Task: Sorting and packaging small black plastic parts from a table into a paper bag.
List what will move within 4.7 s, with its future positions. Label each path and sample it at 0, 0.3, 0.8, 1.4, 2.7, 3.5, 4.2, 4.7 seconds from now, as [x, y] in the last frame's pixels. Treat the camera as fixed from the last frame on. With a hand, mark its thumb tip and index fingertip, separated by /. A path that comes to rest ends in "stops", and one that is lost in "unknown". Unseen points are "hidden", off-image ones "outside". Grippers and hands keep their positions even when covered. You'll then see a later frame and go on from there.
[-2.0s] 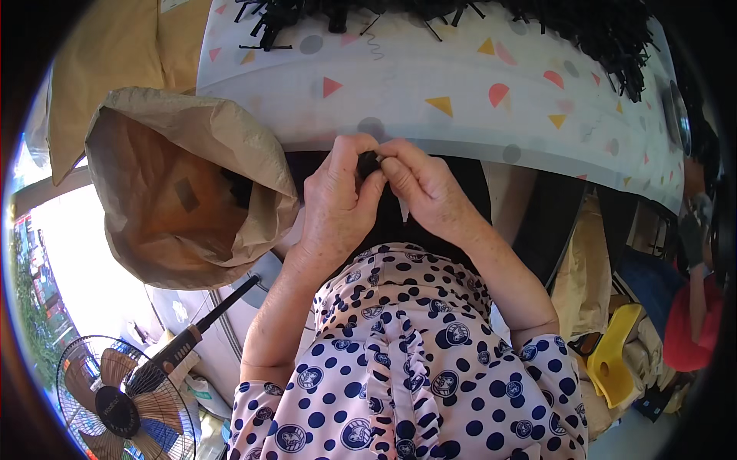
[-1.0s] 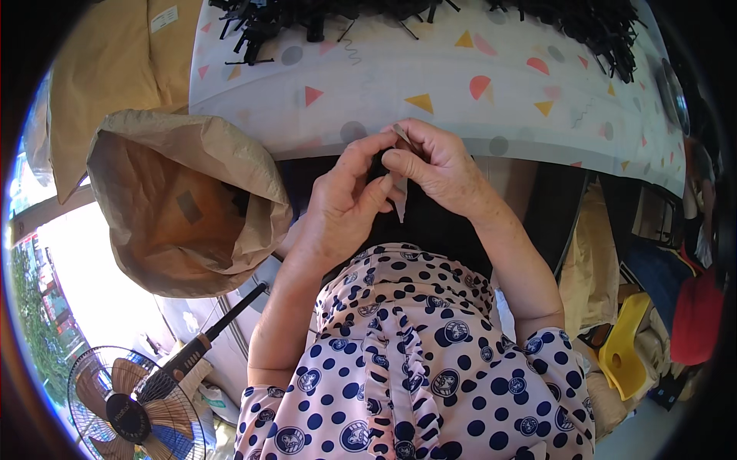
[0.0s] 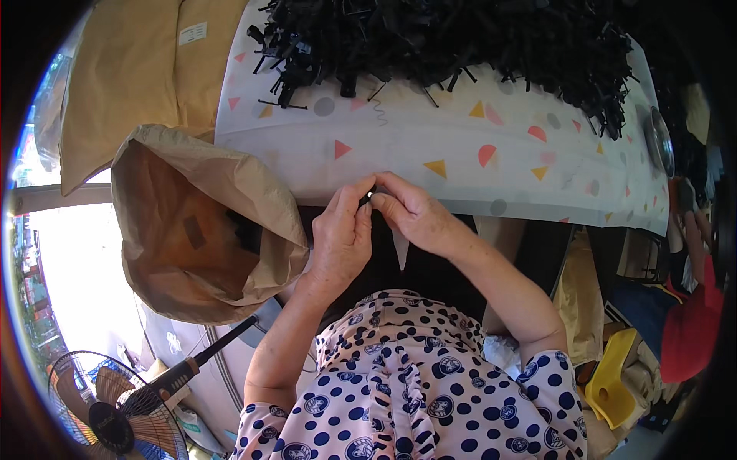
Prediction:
small metal trimming blade: [371, 195] hidden hidden hidden [403, 195] [432, 200] [379, 220] [363, 203]
small black plastic part: [366, 198] [358, 214] hidden hidden hidden hidden hidden hidden
small black plastic part: hidden hidden [390, 130] [399, 179] [397, 198] [397, 218] [366, 221] [355, 208]
left hand: [363, 206]/[369, 179] [348, 200]/[360, 185] [393, 167]/[381, 142] [400, 194]/[395, 171] [393, 210]/[403, 187] [392, 222]/[392, 194] [374, 235]/[372, 206] [363, 217]/[354, 198]
right hand: [374, 195]/[363, 177] [405, 88]/[402, 73] [410, 153]/[409, 150] [406, 208]/[403, 191] [401, 201]/[394, 188] [422, 207]/[415, 205] [382, 224]/[377, 227] [368, 209]/[364, 204]

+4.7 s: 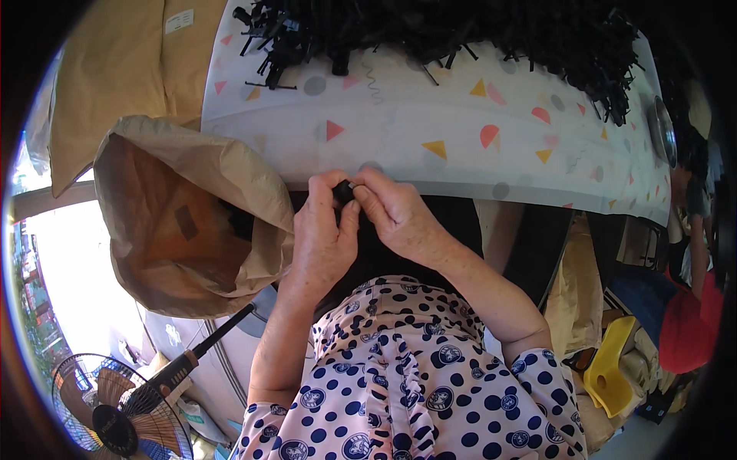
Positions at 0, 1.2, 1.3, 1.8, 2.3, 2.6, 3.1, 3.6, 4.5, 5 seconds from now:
small metal trimming blade: [352, 186] hidden hidden [375, 200] [373, 189] [401, 180] [431, 177] [405, 182] [417, 156] [502, 27]
small black plastic part: hidden [379, 166] [381, 176] [366, 190] [368, 188] [399, 180] [376, 174] [381, 201] [404, 158] [238, 219]
left hand: [352, 202]/[342, 181] [355, 171]/[367, 143] [354, 180]/[370, 155] [372, 206]/[365, 175] [372, 203]/[370, 173] [394, 195]/[399, 166] [372, 178]/[371, 152] [384, 215]/[383, 179] [406, 170]/[399, 147] [239, 225]/[229, 205]
right hand: [358, 193]/[354, 187] [403, 197]/[406, 192] [396, 210]/[400, 204] [382, 198]/[374, 176] [376, 194]/[367, 173] [402, 187]/[393, 161] [414, 189]/[408, 172] [387, 201]/[391, 200] [432, 155]/[426, 150] [487, 29]/[488, 31]

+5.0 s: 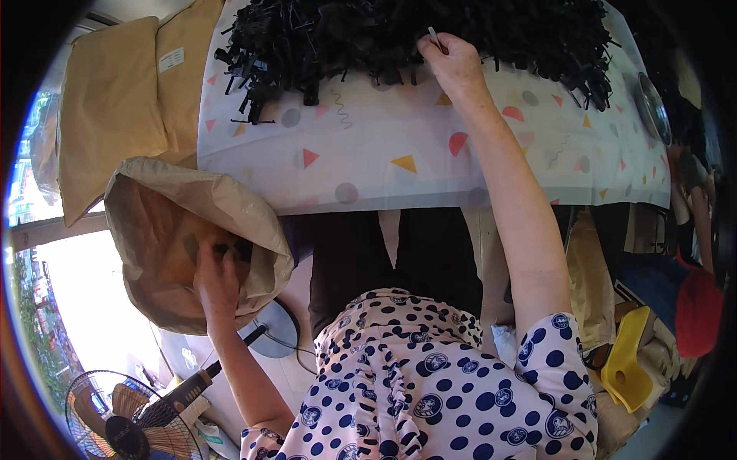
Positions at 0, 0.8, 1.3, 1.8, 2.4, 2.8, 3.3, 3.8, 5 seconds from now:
small metal trimming blade: [435, 39] hidden hidden [364, 216] [370, 237] [364, 277] [384, 329] [373, 332] [362, 331]
small black plastic part: hidden [386, 91] [347, 183] [338, 202] [362, 236] [359, 277] [337, 344] [362, 350] [356, 323]
left hand: [222, 255]/[212, 239] [329, 228]/[323, 210] [361, 203]/[351, 162] [356, 211]/[346, 186] [370, 245]/[363, 226] [362, 282]/[360, 271] [336, 348]/[336, 327] [357, 359]/[369, 334] [356, 329]/[355, 313]
right hand: [418, 45]/[424, 45] [393, 111]/[389, 102] [366, 202]/[363, 192] [369, 213]/[364, 209] [374, 241]/[373, 239] [368, 282]/[365, 279] [368, 335]/[362, 326] [369, 349]/[359, 332] [366, 337]/[353, 316]

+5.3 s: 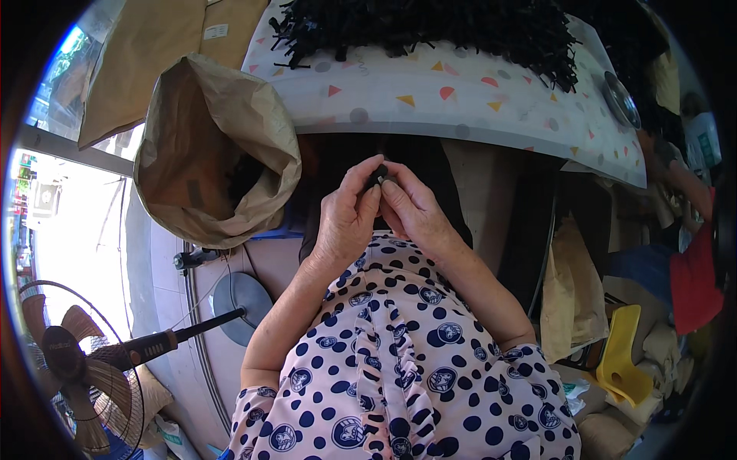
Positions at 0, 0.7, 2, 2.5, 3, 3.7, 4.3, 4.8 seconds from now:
small metal trimming blade: [381, 181] [342, 153] hidden hidden [352, 211] [354, 199] [369, 194] [364, 204]
small black plastic part: [375, 177] [336, 156] hidden hidden hidden hidden hidden hidden
small black plastic part: hidden hidden [356, 166] [357, 216] [346, 210] [335, 199] [344, 214] [347, 220]
left hand: [375, 189]/[378, 160] [331, 165]/[335, 139] [325, 156]/[352, 155] [346, 216]/[359, 201] [351, 221]/[350, 199] [335, 206]/[335, 181] [336, 216]/[343, 190] [353, 237]/[352, 203]
right hand: [386, 183]/[370, 174] [345, 153]/[337, 154] [374, 166]/[361, 150] [373, 215]/[356, 196] [356, 213]/[347, 196] [354, 206]/[346, 196] [358, 206]/[354, 202] [351, 214]/[353, 221]

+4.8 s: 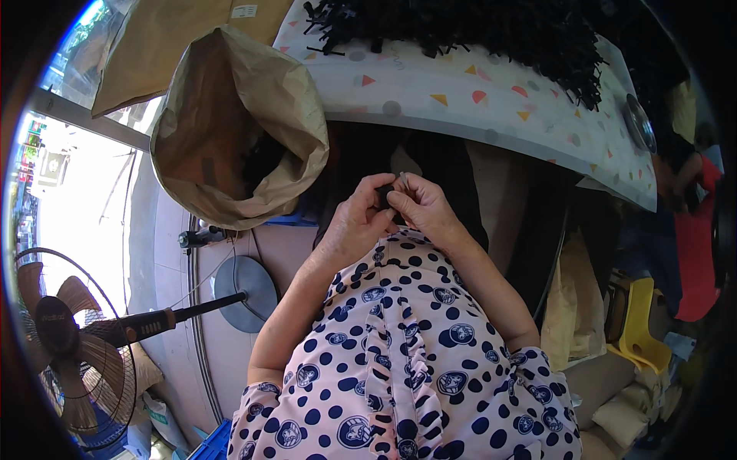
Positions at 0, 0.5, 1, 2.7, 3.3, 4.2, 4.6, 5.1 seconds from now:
small metal trimming blade: [404, 182] [387, 187] hidden hidden hidden hidden [295, 199] [361, 189]
small black plastic part: [385, 197] [377, 186] [378, 181] hidden hidden hidden hidden hidden
small black plastic part: hidden hidden hidden [394, 217] hidden [313, 262] [277, 199] [349, 188]
left hand: [389, 214]/[391, 180] [380, 199]/[380, 177] [385, 193]/[380, 173] [409, 245]/[407, 197] [371, 296]/[371, 260] [317, 277]/[300, 242] [293, 211]/[278, 188] [359, 202]/[352, 180]
right hand: [390, 191]/[390, 198] [391, 189]/[383, 200] [392, 182]/[386, 192] [401, 243]/[400, 239] [361, 286]/[366, 283] [338, 258]/[331, 266] [304, 199]/[299, 204] [364, 192]/[359, 197]

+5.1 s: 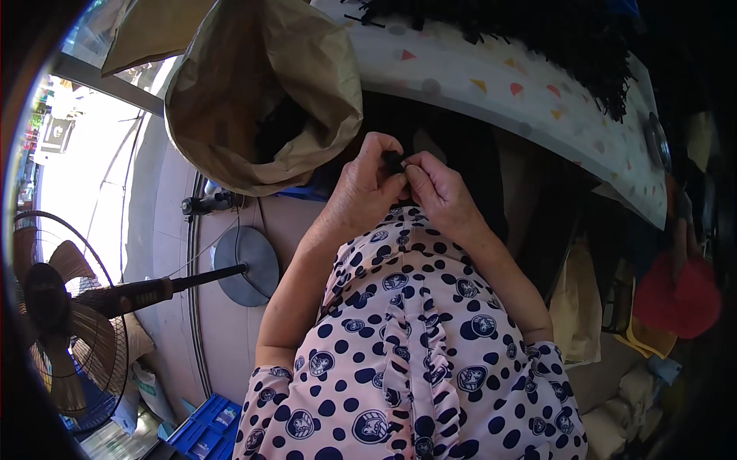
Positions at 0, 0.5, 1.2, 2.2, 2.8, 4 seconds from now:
small metal trimming blade: [404, 164] [407, 154] [444, 152] [446, 153] [429, 109] outside
small black plastic part: [391, 162] [399, 157] [423, 176] [444, 148] [430, 103] hidden
left hand: [401, 178]/[395, 154] [401, 168]/[399, 145] [414, 164]/[432, 142] [440, 160]/[446, 132] [422, 122]/[432, 94] [471, 22]/outside
right hand: [409, 168]/[400, 172] [412, 159]/[405, 163] [438, 159]/[424, 154] [455, 153]/[434, 144] [432, 108]/[414, 99] outside

